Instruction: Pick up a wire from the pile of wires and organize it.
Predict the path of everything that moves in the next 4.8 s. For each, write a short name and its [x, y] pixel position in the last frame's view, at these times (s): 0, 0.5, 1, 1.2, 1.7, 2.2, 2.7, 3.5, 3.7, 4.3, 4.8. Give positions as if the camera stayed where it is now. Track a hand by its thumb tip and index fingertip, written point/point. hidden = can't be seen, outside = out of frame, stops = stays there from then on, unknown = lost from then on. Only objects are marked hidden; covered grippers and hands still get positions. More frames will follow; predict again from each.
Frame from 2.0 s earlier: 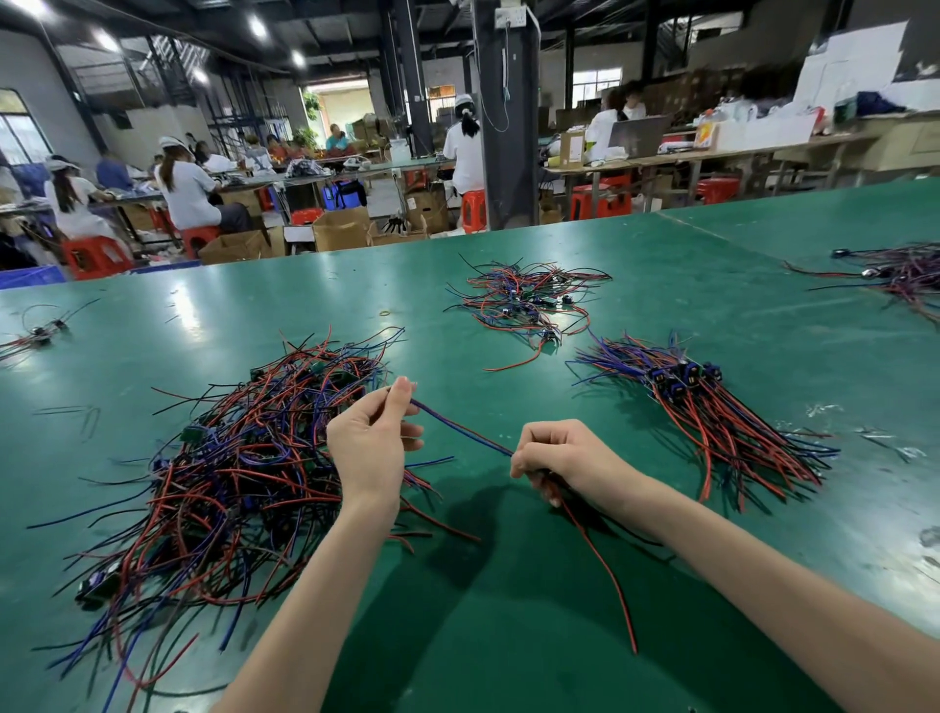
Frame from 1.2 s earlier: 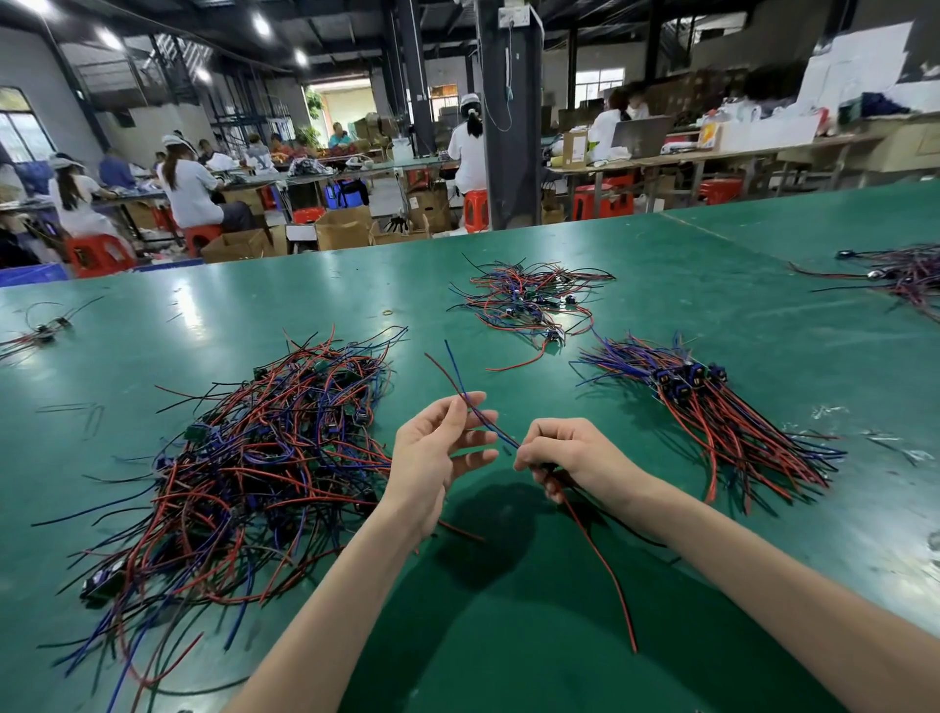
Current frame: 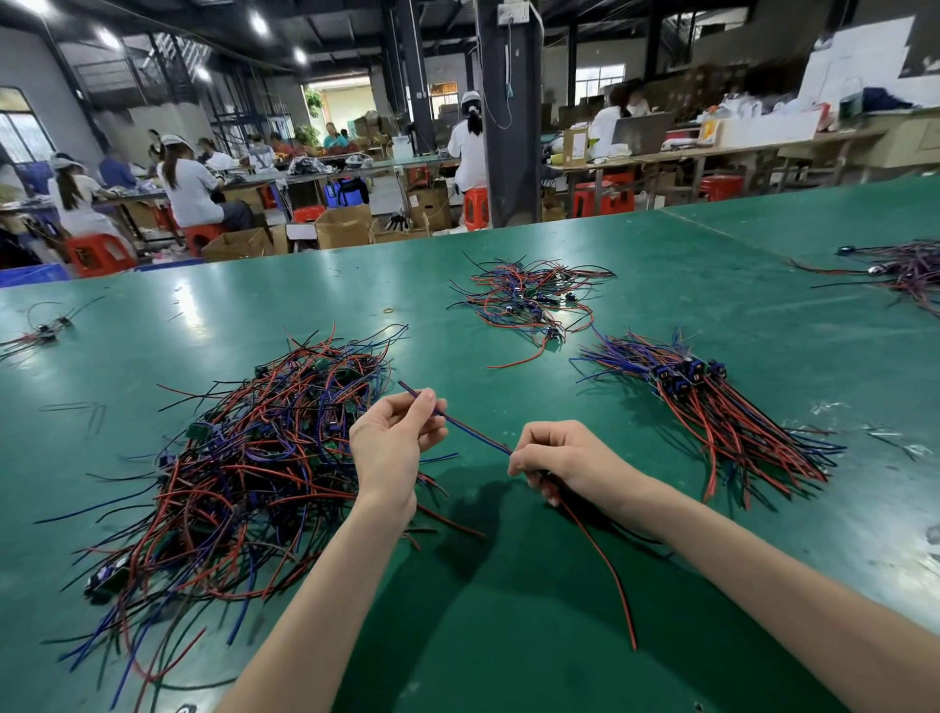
red, blue and black wire assembly: [540, 469] [543, 471] [542, 469] [546, 466] [549, 462] [548, 463] [548, 467] [513, 434] [501, 431] [496, 439] [493, 432]
left hand: [430, 393]/[430, 398] [429, 394]/[435, 398] [409, 390]/[416, 390] [411, 387]/[416, 389] [416, 382]/[432, 383] [426, 378]/[434, 377] [403, 384]/[411, 389] [498, 421]/[503, 423] [481, 413]/[483, 414] [481, 415]/[496, 423] [482, 407]/[497, 418]
right hand: [509, 465]/[519, 471] [512, 467]/[522, 473] [512, 463]/[523, 470] [517, 458]/[526, 465] [518, 453]/[531, 462] [516, 455]/[530, 464] [513, 460]/[524, 468] [503, 445]/[518, 436] [506, 450]/[508, 451] [510, 462]/[505, 463] [525, 451]/[517, 466]

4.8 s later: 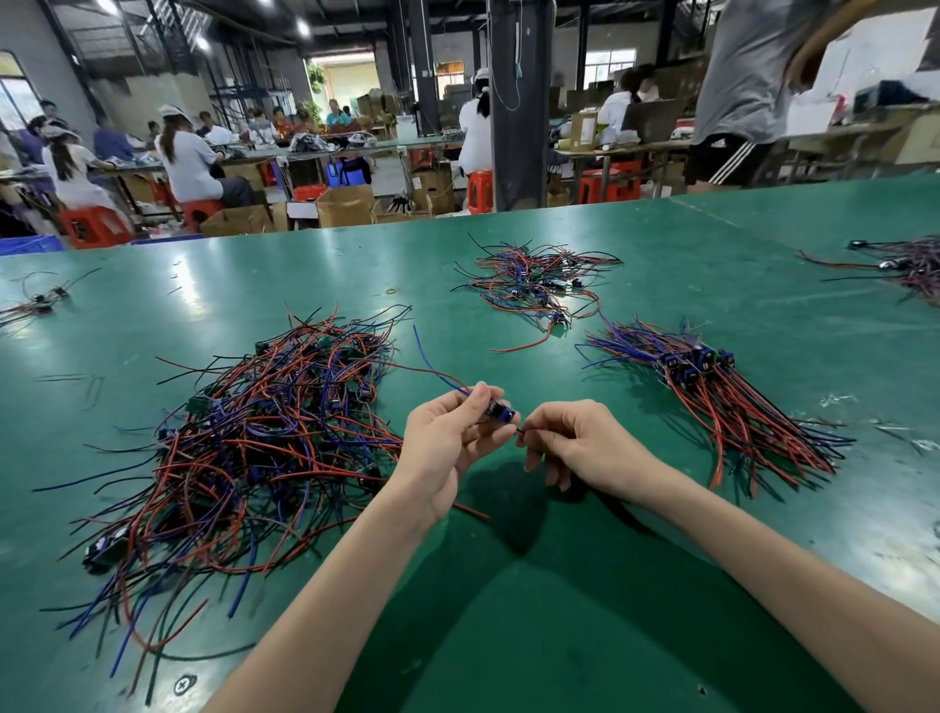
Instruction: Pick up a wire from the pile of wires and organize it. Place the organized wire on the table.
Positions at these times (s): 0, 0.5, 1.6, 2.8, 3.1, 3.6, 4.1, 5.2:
red, blue and black wire assembly: [499, 412] [461, 389] [409, 376] [431, 395] [467, 401] [505, 430] [616, 322] hidden
left hand: [488, 386]/[504, 398] [443, 369]/[458, 376] [391, 360]/[403, 366] [413, 375]/[430, 381] [460, 376]/[472, 386] [503, 399]/[500, 407] [466, 389]/[501, 395] [412, 368]/[423, 361]
right hand: [530, 433]/[523, 447] [529, 435]/[509, 440] [522, 438]/[511, 449] [533, 459]/[521, 464] [539, 440]/[529, 495] [503, 450]/[509, 461] [610, 339]/[610, 349] [585, 434]/[563, 422]

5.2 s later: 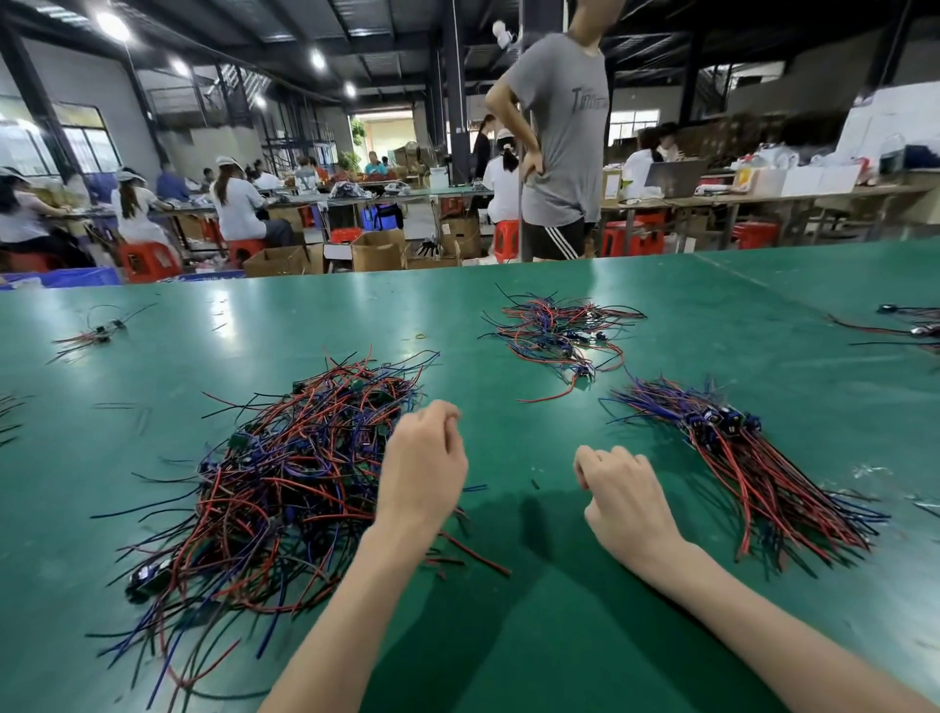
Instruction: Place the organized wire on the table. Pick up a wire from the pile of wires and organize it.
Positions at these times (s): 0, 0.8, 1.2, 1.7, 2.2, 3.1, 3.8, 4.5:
red, blue and black wire assembly: hidden hidden [472, 375] [521, 405] [514, 434] [556, 490] [568, 497] [575, 507]
left hand: [442, 418]/[453, 410] [414, 377]/[408, 380] [463, 369]/[470, 361] [515, 404]/[532, 387] [505, 416]/[516, 412] [540, 465]/[543, 458] [552, 463]/[552, 472] [544, 463]/[548, 473]
right hand: [609, 492]/[586, 478] [608, 493]/[587, 482] [596, 493]/[575, 483] [546, 443]/[528, 465] [542, 511]/[531, 513] [545, 478]/[545, 488] [556, 484]/[552, 503] [556, 495]/[554, 520]

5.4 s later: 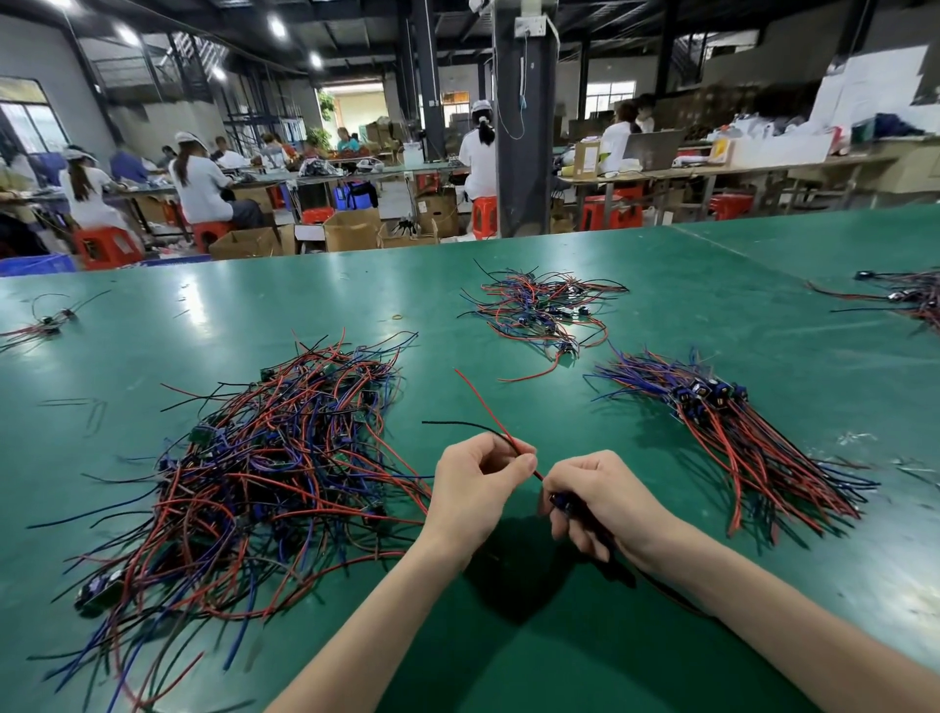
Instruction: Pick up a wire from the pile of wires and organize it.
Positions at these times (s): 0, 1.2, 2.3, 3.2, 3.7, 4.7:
red, blue and black wire assembly: [562, 500] [555, 497] [563, 490] [578, 487] [583, 484] [563, 502]
left hand: [532, 459]/[535, 458] [491, 435]/[501, 433] [446, 406]/[464, 414] [453, 400]/[455, 414] [466, 395]/[473, 411] [432, 392]/[436, 407]
right hand: [548, 491]/[543, 516] [541, 489]/[537, 513] [549, 481]/[545, 504] [564, 473]/[560, 500] [568, 471]/[567, 497] [540, 493]/[543, 521]

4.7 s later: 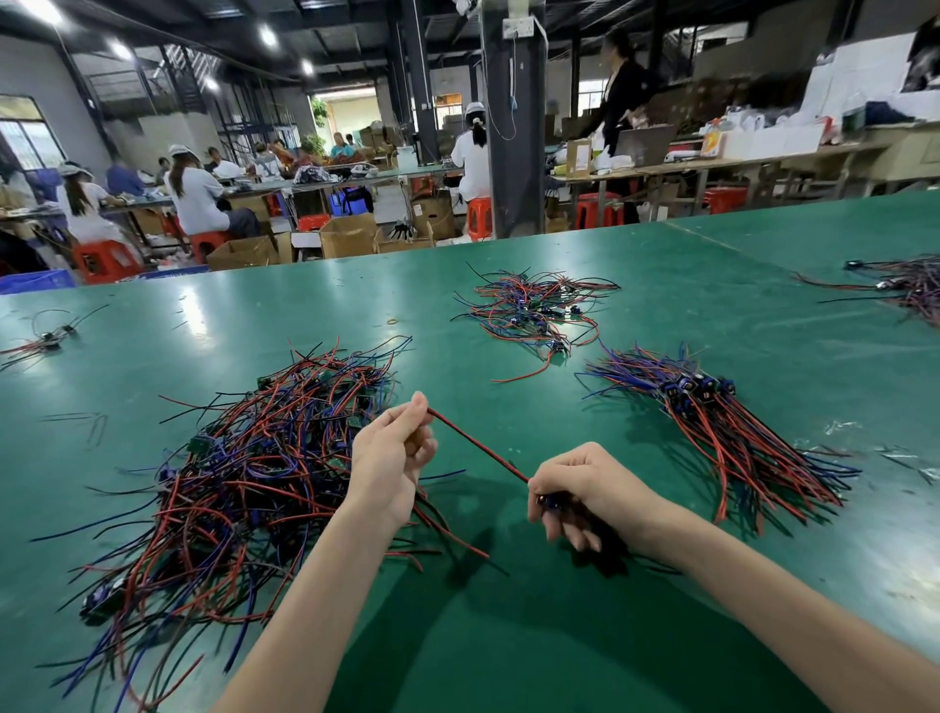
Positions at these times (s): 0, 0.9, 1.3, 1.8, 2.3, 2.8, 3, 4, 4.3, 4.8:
red, blue and black wire assembly: [552, 500] [527, 491] [525, 473] [511, 464] [513, 462] [500, 459] [497, 460] [496, 457] [475, 447] [450, 439]
left hand: [423, 396]/[426, 411] [409, 400]/[411, 409] [484, 413]/[493, 428] [508, 436]/[515, 440] [519, 450]/[522, 452] [515, 471]/[514, 451] [516, 470]/[508, 456] [516, 466]/[504, 453] [498, 453]/[486, 442] [471, 441]/[460, 434]
right hand: [530, 492]/[532, 519] [524, 494]/[506, 502] [521, 480]/[506, 473] [527, 475]/[533, 475] [521, 477]/[548, 482] [522, 482]/[533, 485] [525, 483]/[532, 485] [534, 477]/[544, 488] [532, 483]/[535, 491] [523, 480]/[542, 500]

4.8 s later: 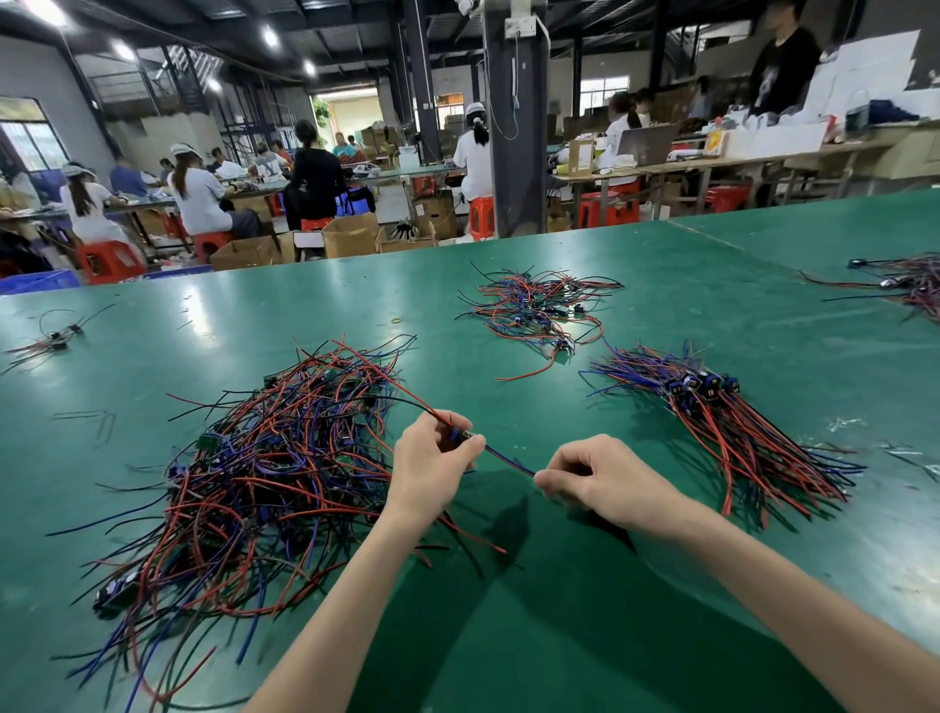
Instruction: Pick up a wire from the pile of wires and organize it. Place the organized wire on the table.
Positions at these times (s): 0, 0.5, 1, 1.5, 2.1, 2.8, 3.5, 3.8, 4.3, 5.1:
red, blue and black wire assembly: [457, 435] [436, 430] [427, 423] [422, 421] [427, 427] [433, 422] [504, 448] [507, 449] [685, 336] hidden
left hand: [477, 438]/[467, 430] [458, 433]/[448, 424] [453, 424]/[444, 421] [447, 420]/[438, 417] [453, 427]/[443, 421] [459, 422]/[449, 416] [529, 456]/[525, 444] [527, 442]/[524, 440] [508, 422]/[517, 426] [451, 424]/[444, 406]
right hand: [529, 476]/[548, 495] [536, 479]/[525, 484] [555, 459]/[541, 476] [542, 465]/[529, 450] [540, 479]/[528, 465] [569, 485]/[562, 463] [536, 462]/[543, 477] [531, 473]/[535, 477] [705, 352]/[702, 359] [697, 394]/[693, 374]

